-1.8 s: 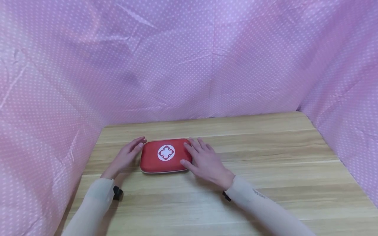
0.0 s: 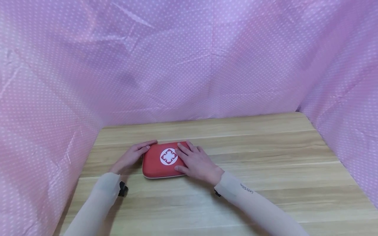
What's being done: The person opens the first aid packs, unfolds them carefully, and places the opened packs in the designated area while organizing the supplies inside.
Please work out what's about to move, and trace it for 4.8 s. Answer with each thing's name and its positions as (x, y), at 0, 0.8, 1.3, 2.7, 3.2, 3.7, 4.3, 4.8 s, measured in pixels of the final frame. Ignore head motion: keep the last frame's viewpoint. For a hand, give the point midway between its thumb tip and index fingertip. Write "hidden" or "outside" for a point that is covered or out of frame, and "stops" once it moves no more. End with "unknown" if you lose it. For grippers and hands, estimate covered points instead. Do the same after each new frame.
left hand: (151, 145) (148, 147) (146, 149) (136, 161) (136, 165) (135, 169) (136, 175) (137, 182)

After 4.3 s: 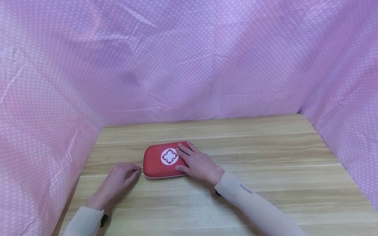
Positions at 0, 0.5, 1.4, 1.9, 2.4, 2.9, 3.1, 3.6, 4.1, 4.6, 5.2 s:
red zippered first aid case: (169, 159) (170, 160) (174, 157) (178, 163) stops
left hand: (137, 173) (138, 180) (143, 165) (152, 148) (164, 140) (163, 141) (162, 141) (159, 144) (156, 147) (155, 152) (154, 159)
right hand: (174, 161) (174, 161) (179, 155) (183, 169) (182, 177) (177, 168) stops

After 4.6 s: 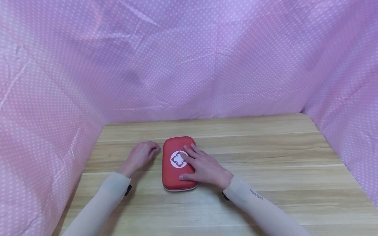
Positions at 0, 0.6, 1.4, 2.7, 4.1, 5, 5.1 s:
left hand: (156, 151) (156, 158) (156, 166) (156, 176) (157, 188) stops

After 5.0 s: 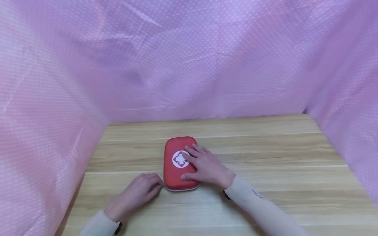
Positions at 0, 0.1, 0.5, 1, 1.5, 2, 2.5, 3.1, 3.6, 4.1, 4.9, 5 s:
red zippered first aid case: (181, 163) (182, 163) (185, 159) (187, 155) (196, 158) (202, 158) stops
left hand: (160, 189) (160, 188) (161, 178) (160, 165) (167, 154) (177, 146) (177, 145) (174, 148) (172, 151) (171, 155) (172, 162) (172, 163)
right hand: (180, 167) (181, 165) (179, 159) (178, 153) (191, 158) (198, 163) stops

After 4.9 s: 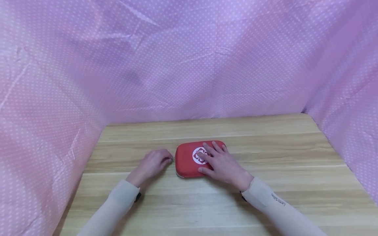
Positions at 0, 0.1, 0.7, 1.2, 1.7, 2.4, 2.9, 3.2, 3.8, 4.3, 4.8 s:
left hand: (170, 162) (170, 164) (170, 171) (170, 175) (170, 177) (172, 182) (176, 186) (178, 187) (179, 186) (175, 170) (184, 150)

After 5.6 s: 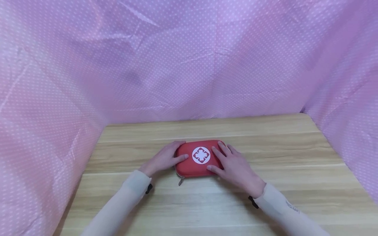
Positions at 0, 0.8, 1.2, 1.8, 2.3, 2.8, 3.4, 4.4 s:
red zippered first aid case: (201, 159) (203, 158) (204, 160) (206, 161) (205, 160) (206, 160) (207, 159) (209, 157)
left hand: (185, 150) (184, 157) (186, 166) (189, 173) (189, 174) (188, 164) (186, 152) (203, 145)
right hand: (210, 160) (219, 152) (212, 147) (207, 146) (206, 146) (209, 146) (213, 153) (210, 160)

